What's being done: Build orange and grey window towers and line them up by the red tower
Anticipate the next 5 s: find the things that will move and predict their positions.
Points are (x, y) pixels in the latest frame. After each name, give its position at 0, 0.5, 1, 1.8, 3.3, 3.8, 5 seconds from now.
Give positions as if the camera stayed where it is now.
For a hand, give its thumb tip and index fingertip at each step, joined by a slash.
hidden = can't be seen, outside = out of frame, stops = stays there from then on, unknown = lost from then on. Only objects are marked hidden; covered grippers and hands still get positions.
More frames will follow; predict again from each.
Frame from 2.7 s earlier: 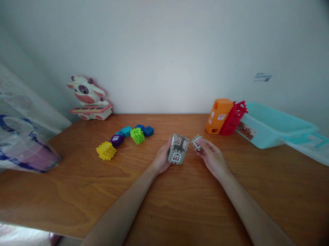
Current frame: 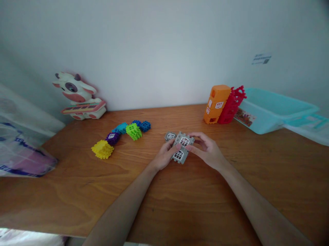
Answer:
grey window tower: (181, 150) (180, 147) (180, 147) (179, 147) (182, 148) (183, 146) (177, 144)
left hand: (180, 145)/(183, 141) (179, 143)/(181, 137) (183, 144)/(181, 138) (187, 150)/(181, 140) (178, 142)/(181, 132) (183, 147)/(182, 134) (172, 136)/(178, 143)
right hand: (187, 147)/(187, 135) (186, 147)/(185, 129) (187, 143)/(186, 129) (187, 142)/(184, 133) (181, 149)/(183, 132) (187, 142)/(185, 133) (180, 158)/(184, 129)

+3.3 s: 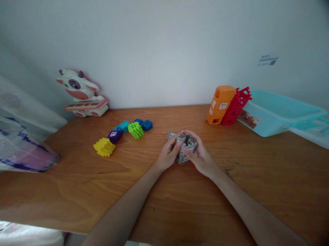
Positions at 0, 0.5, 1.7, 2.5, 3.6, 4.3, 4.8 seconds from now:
grey window tower: (186, 148) (186, 147) (179, 145) (182, 146) (184, 151) (179, 145) (180, 143)
left hand: (182, 142)/(185, 133) (187, 148)/(185, 134) (175, 136)/(181, 143) (181, 140)/(187, 142) (182, 145)/(186, 150) (173, 135)/(182, 138) (173, 136)/(175, 130)
right hand: (185, 150)/(186, 132) (190, 143)/(188, 134) (182, 158)/(187, 130) (179, 162)/(186, 131) (188, 147)/(185, 138) (181, 163)/(188, 130) (183, 158)/(191, 128)

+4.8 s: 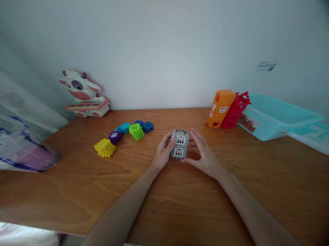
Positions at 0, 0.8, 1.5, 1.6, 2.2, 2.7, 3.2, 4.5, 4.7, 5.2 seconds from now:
grey window tower: (180, 145) (160, 131) (164, 130) (170, 134) (181, 149) (181, 152) (160, 139) (171, 136) (175, 137) (177, 137)
grey window panel: (172, 138) (172, 138) (177, 136) (183, 135) (195, 134) (197, 139) (198, 141) (195, 141) (193, 148) (193, 148)
left hand: (173, 137)/(175, 132) (153, 127)/(160, 125) (169, 136)/(158, 128) (174, 142)/(163, 129) (190, 160)/(177, 138) (194, 166)/(183, 142) (148, 127)/(156, 130) (159, 129)/(165, 129) (164, 131)/(166, 128) (169, 133)/(167, 127)
right hand: (183, 160)/(191, 130) (175, 148)/(174, 134) (175, 140)/(177, 132) (180, 139)/(183, 131) (194, 136)/(198, 130) (195, 138)/(197, 137) (199, 133)/(198, 132) (191, 139)/(191, 131) (182, 147)/(188, 129) (181, 147)/(187, 131)

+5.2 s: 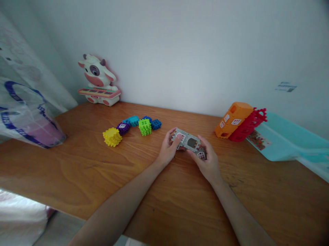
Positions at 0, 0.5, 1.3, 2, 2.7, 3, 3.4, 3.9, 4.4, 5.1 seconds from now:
grey window tower: (187, 141) (187, 140) (182, 143) (180, 144) (173, 139) (172, 139) (179, 141) (182, 139) (180, 138) (182, 141)
grey window panel: (202, 154) (199, 159) (196, 150) (194, 150) (189, 147) (192, 145) (187, 147) (192, 144) (191, 143) (192, 148)
left hand: (180, 135)/(177, 129) (190, 147)/(185, 134) (185, 142)/(175, 128) (176, 134)/(177, 129) (168, 129)/(176, 132) (167, 130)/(175, 131) (174, 130)/(180, 134) (179, 134)/(184, 135) (182, 138)/(183, 133) (185, 142)/(186, 138)
right hand: (189, 151)/(197, 136) (196, 145)/(198, 136) (189, 150)/(193, 142) (188, 151)/(191, 143) (186, 153)/(192, 139) (188, 152)/(197, 138) (187, 155)/(191, 142) (192, 153)/(191, 144) (190, 153)/(197, 137) (191, 155)/(195, 142)

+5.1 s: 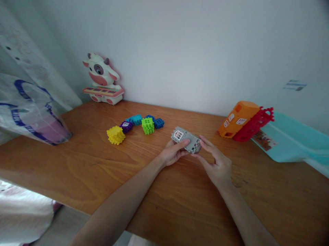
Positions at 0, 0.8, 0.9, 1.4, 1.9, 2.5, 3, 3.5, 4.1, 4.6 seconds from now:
grey window tower: (186, 140) (189, 142) (191, 143) (192, 143) (195, 148) (195, 149) (193, 148) (197, 148) (196, 143) (196, 143)
grey window panel: (196, 147) (198, 152) (199, 152) (198, 154) (196, 161) (196, 162) (194, 155) (199, 153) (198, 144) (198, 144)
left hand: (189, 140)/(189, 137) (189, 142)/(183, 133) (190, 143)/(182, 132) (194, 153)/(186, 131) (196, 162)/(190, 132) (195, 159)/(191, 135) (191, 150)/(190, 134) (197, 160)/(192, 135) (194, 147)/(190, 134) (196, 151)/(188, 133)
right hand: (195, 154)/(200, 140) (194, 157)/(201, 145) (194, 156)/(201, 145) (195, 158)/(208, 139) (198, 157)/(201, 136) (198, 157)/(200, 138) (197, 155)/(201, 136) (203, 152)/(202, 136) (200, 150)/(198, 136) (201, 149)/(200, 135)

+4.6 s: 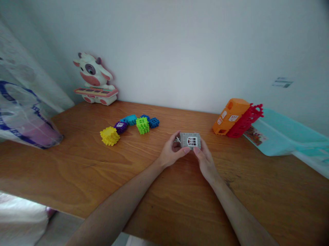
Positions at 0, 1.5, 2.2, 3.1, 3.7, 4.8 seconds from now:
grey window tower: (190, 141) (188, 140) hidden (190, 147) (192, 150) (193, 149)
grey window panel: hidden hidden (181, 144) (205, 140) stops
left hand: (189, 149)/(182, 131) (184, 139)/(180, 131) unknown
right hand: (194, 146)/(193, 133) (195, 142)/(190, 137) (181, 154)/(181, 150) (209, 141)/(202, 138) (203, 139)/(202, 139) (202, 139)/(197, 138)

